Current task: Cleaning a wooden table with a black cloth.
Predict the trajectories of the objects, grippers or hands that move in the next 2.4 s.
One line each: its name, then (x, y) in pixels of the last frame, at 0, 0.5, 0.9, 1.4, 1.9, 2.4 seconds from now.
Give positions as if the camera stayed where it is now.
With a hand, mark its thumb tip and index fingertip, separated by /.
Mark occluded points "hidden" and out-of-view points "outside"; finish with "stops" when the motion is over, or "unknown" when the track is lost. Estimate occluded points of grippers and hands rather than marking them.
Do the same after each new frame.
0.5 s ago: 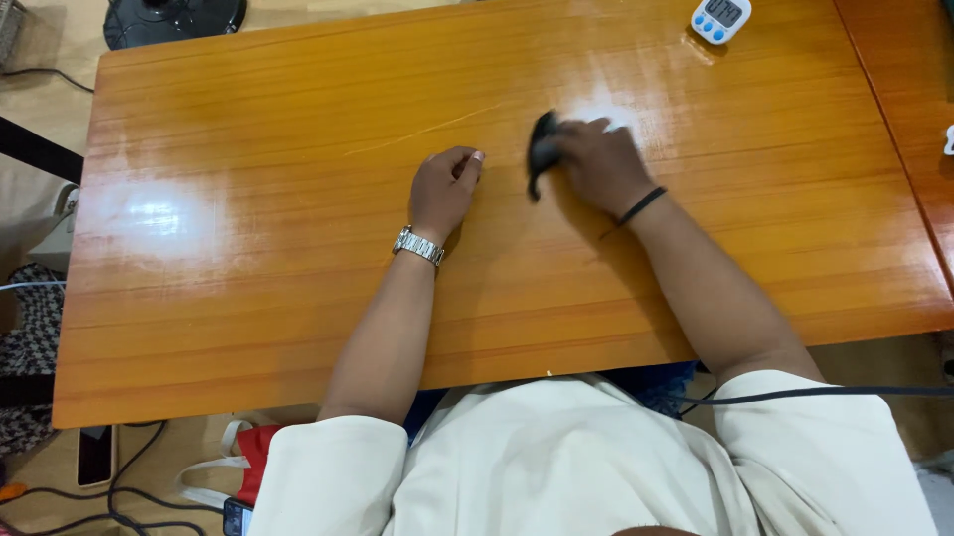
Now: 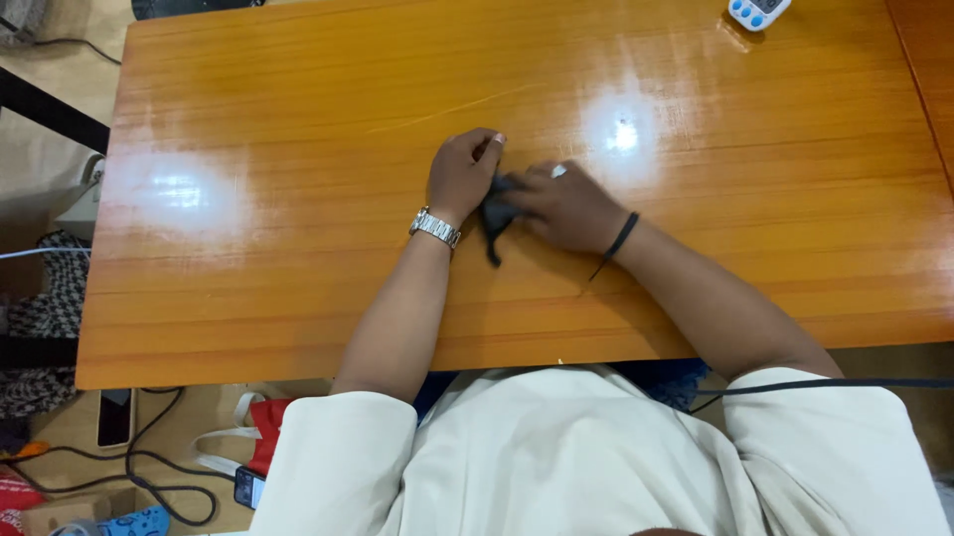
black cloth: (499, 210) (503, 195) (545, 143) (480, 244) (513, 185) (578, 124)
right hand: (525, 226)/(507, 204) (525, 219)/(512, 202) (561, 169)/(554, 141) (502, 259)/(488, 236) (531, 202)/(532, 190) (594, 143)/(587, 117)

